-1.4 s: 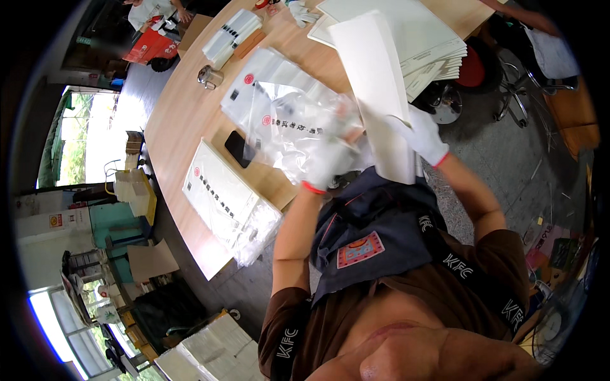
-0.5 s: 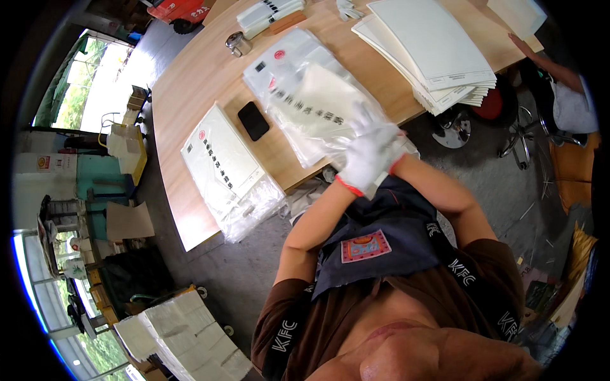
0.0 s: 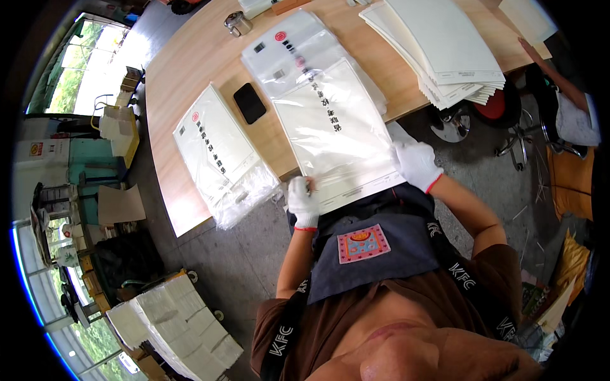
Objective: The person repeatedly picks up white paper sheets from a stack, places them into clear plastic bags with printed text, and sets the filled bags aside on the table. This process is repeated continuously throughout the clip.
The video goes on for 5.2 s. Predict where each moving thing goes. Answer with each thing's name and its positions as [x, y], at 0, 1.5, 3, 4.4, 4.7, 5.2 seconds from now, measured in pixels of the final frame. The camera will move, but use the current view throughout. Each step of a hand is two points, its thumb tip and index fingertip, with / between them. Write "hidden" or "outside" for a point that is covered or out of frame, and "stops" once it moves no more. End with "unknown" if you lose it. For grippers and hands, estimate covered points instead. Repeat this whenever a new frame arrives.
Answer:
white paper sheet: [338, 138] [205, 146] [214, 147] stops
clear printed plastic bag: [330, 114] [211, 157] [220, 156] stops
white paper sheet: [448, 36] [448, 36] [448, 36] [406, 100] [415, 94] [376, 132]
clear printed plastic bag: [295, 52] [295, 52] [328, 79] [322, 82] [325, 123] [300, 113]
left hand: [313, 183]/[311, 183] [202, 194]/[192, 188] [329, 75]/[331, 64] [369, 103]/[369, 92] [387, 120]/[382, 96] [365, 162]/[370, 142]
right hand: [395, 153]/[403, 153] [249, 153]/[258, 156] [353, 100]/[357, 111] [452, 125]/[445, 117] [422, 123]/[424, 114] [395, 135]/[392, 134]

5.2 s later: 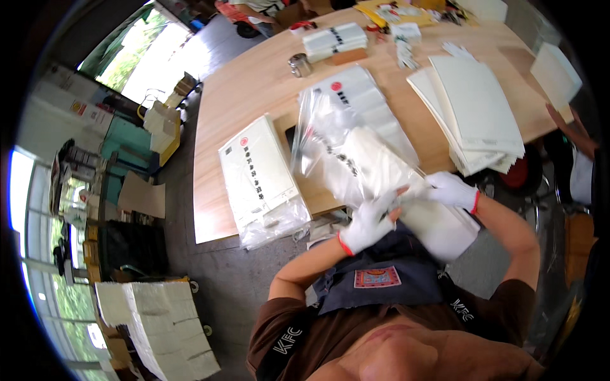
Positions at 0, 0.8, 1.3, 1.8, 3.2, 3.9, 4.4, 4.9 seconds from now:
white paper sheet: [405, 189] [371, 173] [378, 202] [367, 165] [259, 171] stops
clear printed plastic bag: [348, 160] [364, 153] [377, 195] [370, 177] [264, 182] stops
clear printed plastic bag: [362, 110] [362, 110] [362, 110] [362, 110] [362, 110] [373, 131] [394, 141] [426, 157]
left hand: [392, 213]/[399, 196] [397, 224]/[398, 222] [343, 257]/[338, 262] [342, 260]/[340, 257] [339, 174]/[335, 164] [356, 129]/[357, 131] [394, 146]/[398, 141] [397, 154]/[405, 149]
right hand: [421, 193]/[418, 193] [406, 211]/[413, 191] [427, 252]/[434, 252] [425, 243]/[431, 247] [347, 231]/[346, 232] [378, 148]/[377, 157] [378, 141]/[374, 135] [450, 161]/[448, 152]

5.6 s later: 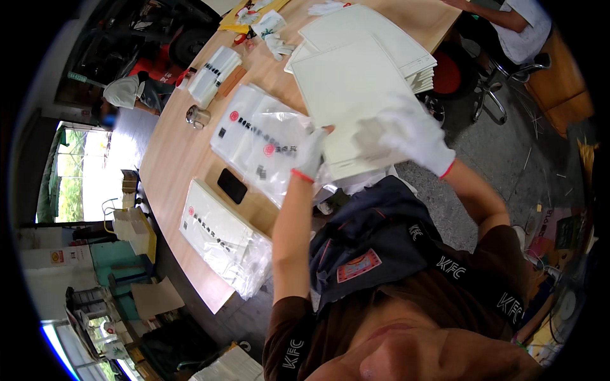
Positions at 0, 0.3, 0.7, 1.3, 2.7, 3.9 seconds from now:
white paper sheet: [357, 105] [356, 128] [368, 119] [342, 165] [301, 169] [219, 226]
clear printed plastic bag: [295, 157] [284, 162] [292, 174] [279, 156] [301, 179] [229, 235]
left hand: [329, 125]/[332, 119] [331, 161]/[315, 139] [354, 171]/[338, 143] [347, 209]/[344, 201] [318, 249]/[314, 250] [233, 265]/[221, 261]
right hand: [387, 143]/[384, 122] [383, 135]/[374, 125] [375, 145]/[376, 132] [335, 160]/[336, 157] [376, 194]/[387, 195] [282, 248]/[282, 246]

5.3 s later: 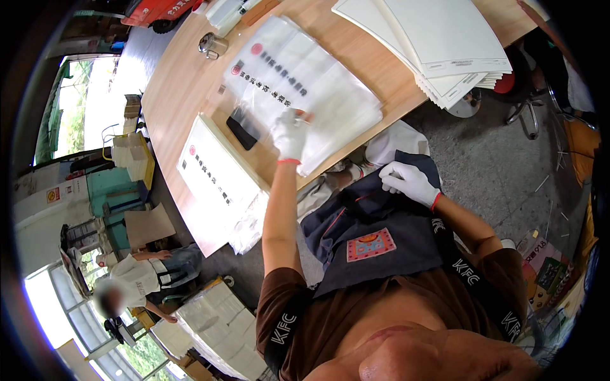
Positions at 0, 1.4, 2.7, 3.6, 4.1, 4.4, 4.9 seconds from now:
white paper sheet: [443, 29] [443, 29] [407, 117] [356, 153] [337, 138] [332, 153] [331, 151]
clear printed plastic bag: [286, 116] [360, 148] [301, 129] [298, 124] [303, 133] [321, 141] [328, 150]
left hand: [305, 117]/[298, 116] [413, 189]/[420, 187] [389, 146]/[370, 111] [356, 205]/[363, 192] [360, 155]/[365, 150] [345, 200]/[343, 198] [331, 223]/[325, 227]
right hand: [386, 178]/[384, 178] [345, 133]/[339, 126] [418, 133]/[411, 115] [357, 142]/[368, 141] [365, 175]/[359, 158] [393, 159]/[403, 153] [401, 188]/[417, 189]

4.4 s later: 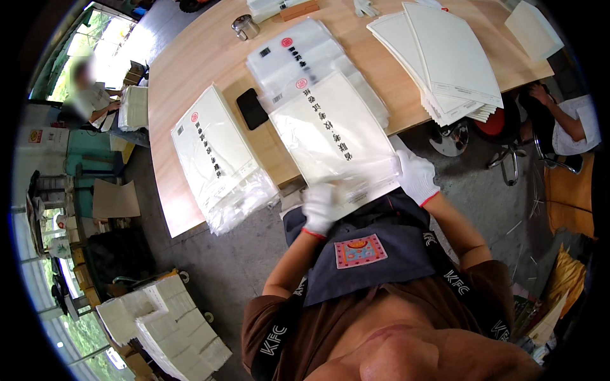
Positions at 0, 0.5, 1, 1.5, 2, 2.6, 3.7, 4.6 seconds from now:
white paper sheet: [338, 145] [338, 143] [325, 125] [207, 134] [213, 148] stops
clear printed plastic bag: [332, 131] [336, 141] [330, 136] [215, 147] [219, 160] stops
white paper sheet: [451, 53] [451, 53] [451, 53] [451, 53] [451, 53] [451, 53] [451, 53] [431, 105]
clear printed plastic bag: [300, 59] [300, 59] [300, 59] [300, 59] [300, 59] [326, 87] [342, 100] [336, 96]
left hand: [339, 195]/[338, 192] [320, 216]/[314, 218] [303, 182]/[291, 175] [193, 194]/[187, 188] [258, 154]/[247, 143] [325, 107]/[327, 108] [352, 125]/[357, 119] [387, 109]/[387, 106]
right hand: [392, 163]/[401, 160] [395, 191]/[408, 196] [387, 153]/[385, 155] [261, 150]/[268, 153] [319, 196]/[318, 196] [341, 118]/[337, 121] [381, 124]/[380, 112] [426, 148]/[427, 135]

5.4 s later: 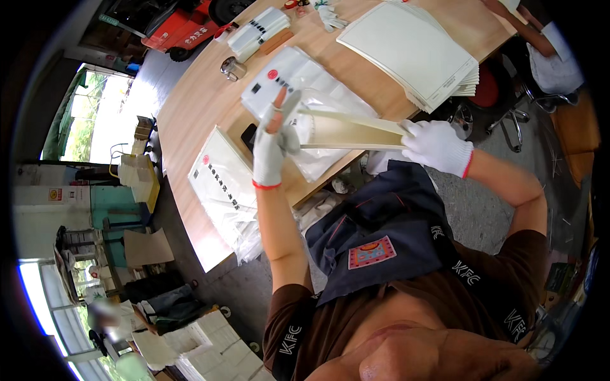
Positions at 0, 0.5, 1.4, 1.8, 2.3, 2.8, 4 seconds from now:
white paper sheet: [351, 131] [338, 125] [340, 169] [327, 139] [276, 158] [225, 186] [227, 182]
clear printed plastic bag: [310, 124] [305, 119] [339, 172] [333, 149] [282, 169] [232, 195] [230, 191]
clear printed plastic bag: [297, 88] [297, 88] [297, 88] [297, 88] [297, 88] [297, 88] [315, 110]
left hand: [288, 116]/[291, 94] [373, 146]/[386, 131] [345, 250]/[340, 252] [337, 239]/[334, 236] [274, 216]/[263, 206] [237, 232]/[226, 227] [272, 102]/[269, 92]
right hand: [406, 152]/[407, 135] [350, 148]/[343, 132] [418, 211]/[427, 209] [414, 196]/[423, 198] [345, 171]/[343, 172] [285, 214]/[292, 214] [352, 128]/[360, 133]

